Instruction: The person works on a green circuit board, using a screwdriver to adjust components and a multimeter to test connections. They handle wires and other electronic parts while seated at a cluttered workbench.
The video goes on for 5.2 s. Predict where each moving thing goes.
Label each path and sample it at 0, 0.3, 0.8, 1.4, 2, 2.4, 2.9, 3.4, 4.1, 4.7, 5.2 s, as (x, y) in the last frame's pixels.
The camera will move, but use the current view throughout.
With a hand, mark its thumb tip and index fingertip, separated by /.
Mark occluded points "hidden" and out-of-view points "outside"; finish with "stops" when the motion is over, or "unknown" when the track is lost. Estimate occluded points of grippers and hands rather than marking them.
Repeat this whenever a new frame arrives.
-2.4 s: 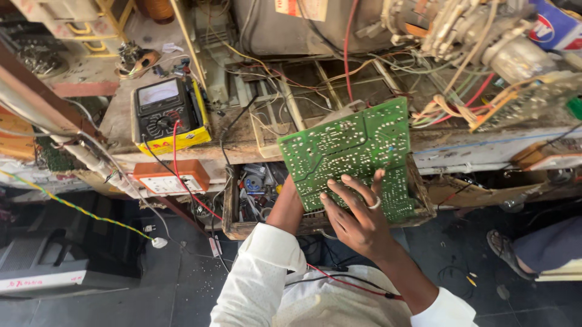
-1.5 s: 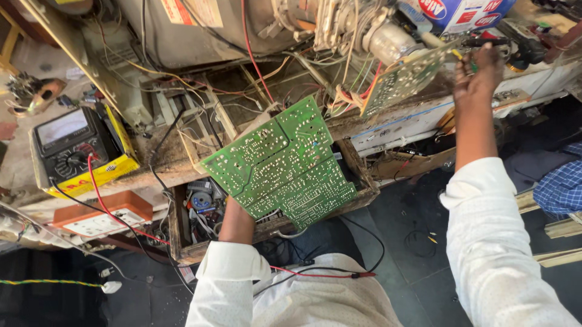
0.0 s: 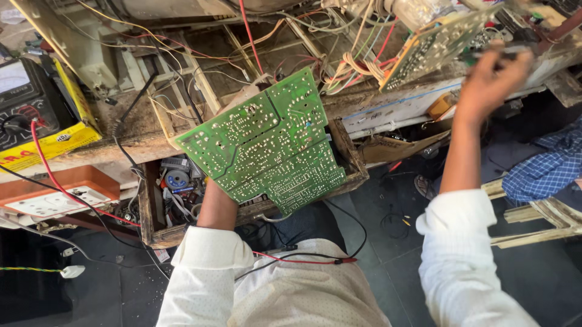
green circuit board: (266, 145) (269, 149) (271, 148) (273, 146) (271, 142) (271, 145) (272, 145) (271, 146) (271, 148) (277, 147) (277, 144)
soldering iron with black handle: (505, 51) (501, 52) (496, 55) (491, 57) (484, 56) (481, 55) (484, 58) (486, 51) (480, 78) (330, 139) (323, 134)
right hand: (494, 48)/(491, 62) (461, 43)/(477, 36) (470, 39)/(495, 26) (495, 57)/(514, 47) (493, 56)/(491, 62) (494, 53)/(494, 62) (498, 54)/(494, 62) (477, 52)/(484, 49) (502, 74)/(487, 77) (368, 147)/(356, 138) (360, 139)/(347, 138)

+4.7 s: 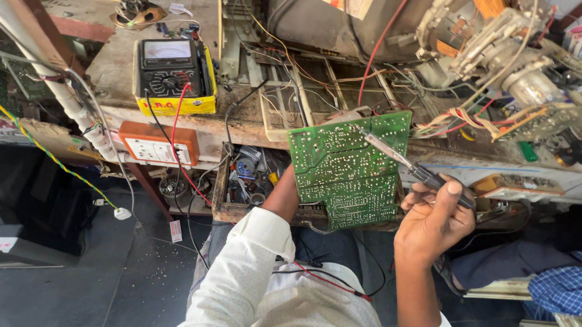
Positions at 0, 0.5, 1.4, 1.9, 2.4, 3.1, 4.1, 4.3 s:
green circuit board: (350, 168) (350, 165) (351, 161) (351, 159) (353, 156) (349, 159) stops
soldering iron with black handle: (418, 171) (413, 166) (383, 174) (380, 173) (397, 164) (405, 157) (408, 205) (358, 214)
right hand: (456, 186)/(441, 177) (450, 178)/(433, 175) (391, 195)/(403, 185) (381, 192)/(396, 183) (407, 186)/(419, 174) (437, 169)/(420, 172) (418, 245)/(432, 224) (339, 245)/(350, 233)

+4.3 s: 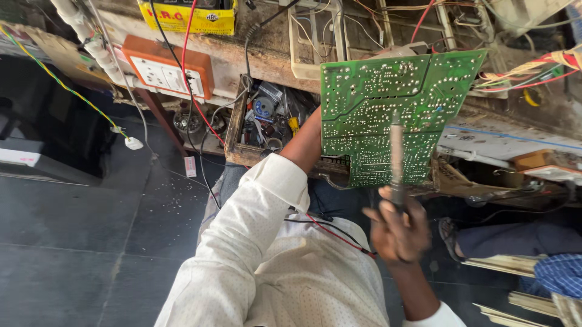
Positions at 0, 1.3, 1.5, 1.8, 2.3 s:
green circuit board: (393, 114) (470, 112) (460, 98) (426, 86) (461, 75)
soldering iron with black handle: (397, 182) (532, 174) (509, 173) (484, 159) (516, 142)
left hand: (390, 63)/(414, 56) (384, 175)/(379, 164) (387, 180)/(369, 169) (394, 189)/(374, 162) (378, 184)/(386, 168)
right hand: (368, 211)/(386, 201) (470, 208)/(525, 190) (468, 192)/(499, 168) (469, 186)/(477, 170) (454, 188)/(490, 168)

